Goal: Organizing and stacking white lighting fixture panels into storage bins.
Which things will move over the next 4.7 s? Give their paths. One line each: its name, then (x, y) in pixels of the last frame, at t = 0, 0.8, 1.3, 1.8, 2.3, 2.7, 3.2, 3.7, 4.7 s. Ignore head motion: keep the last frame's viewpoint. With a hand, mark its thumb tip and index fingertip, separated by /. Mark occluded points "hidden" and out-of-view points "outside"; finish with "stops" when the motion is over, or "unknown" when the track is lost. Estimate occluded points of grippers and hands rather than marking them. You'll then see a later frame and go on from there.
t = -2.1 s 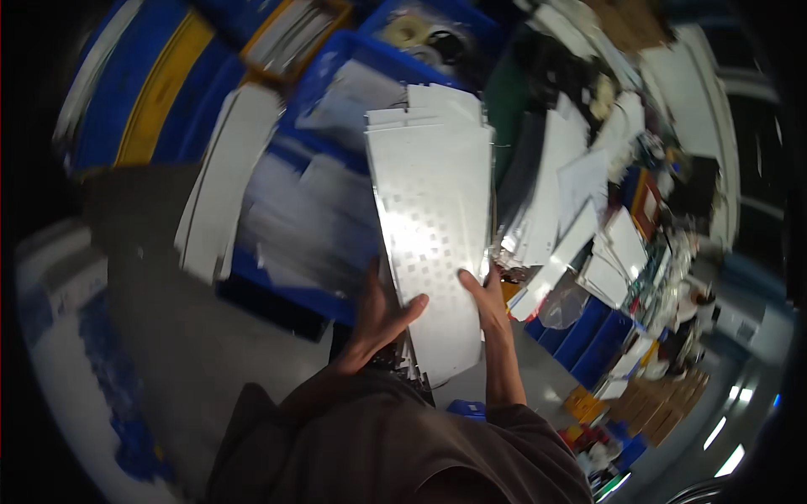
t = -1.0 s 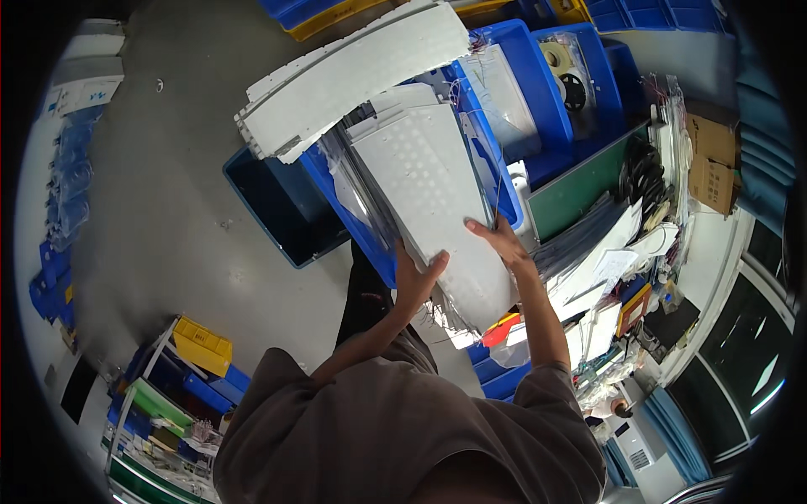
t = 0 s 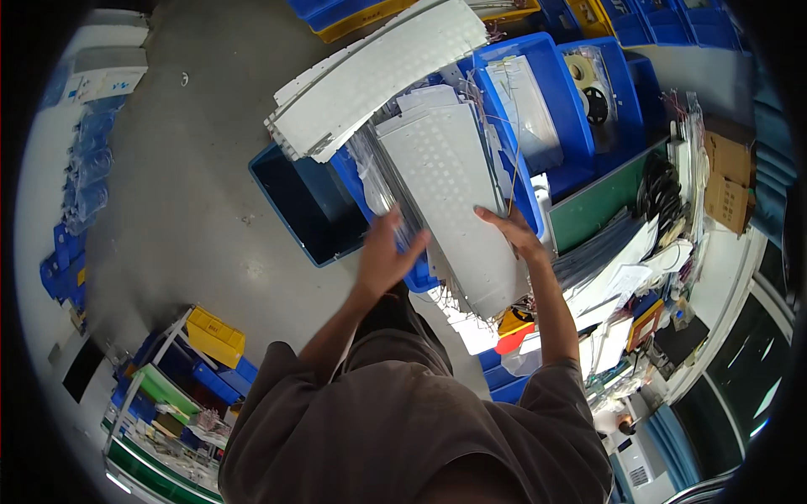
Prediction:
thick stack of white light panels with wires: (451, 199) (453, 198) (459, 197) (471, 201) (469, 223) (471, 236) (457, 213) (464, 200) (453, 195)
thin stack of long white light panels: (376, 73) (380, 62) (373, 60) (362, 58) (571, 103) (593, 200) stops
left hand: (426, 235)/(407, 209) (388, 86)/(382, 22) (375, 84)/(369, 19) (350, 50)/(345, 42) (606, 46)/(579, 31) (617, 182)/(601, 168) (601, 175)/(603, 159) (433, 215)/(408, 199) (494, 245)/(431, 214)
right hand: (479, 214)/(493, 195) (476, 209)/(488, 202) (473, 211)/(490, 203) (467, 208)/(480, 202) (452, 203)/(464, 200) (445, 201)/(460, 194) (457, 210)/(461, 201) (476, 204)/(469, 212) (509, 198)/(498, 198)

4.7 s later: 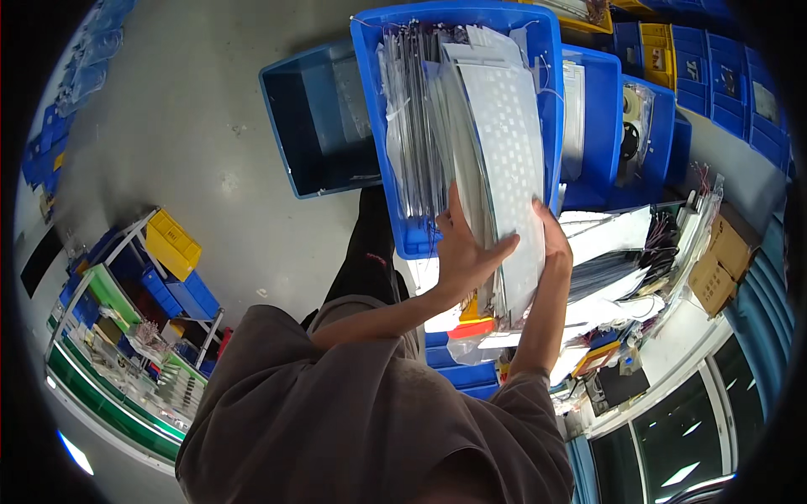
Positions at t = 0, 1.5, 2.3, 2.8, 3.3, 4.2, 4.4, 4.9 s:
thick stack of white light panels with wires: (496, 176) (503, 127) (518, 114) stops
thin stack of long white light panels: (605, 232) (605, 232) (589, 238) (573, 226) (596, 245) (520, 228) (510, 226) (518, 142)
left hand: (511, 240)/(457, 185) (490, 189)/(500, 166) (580, 215)/(583, 191) (568, 216)/(562, 190) (592, 230)/(588, 212) (477, 197)/(492, 166) (454, 204)/(470, 175) (404, 115)/(428, 84)
right hand: (534, 199)/(519, 193) (534, 212)/(530, 201) (393, 324)/(389, 318) (377, 333)/(373, 325) (441, 340)/(440, 328) (523, 232)/(523, 217) (504, 232)/(508, 220) (493, 157)/(505, 139)

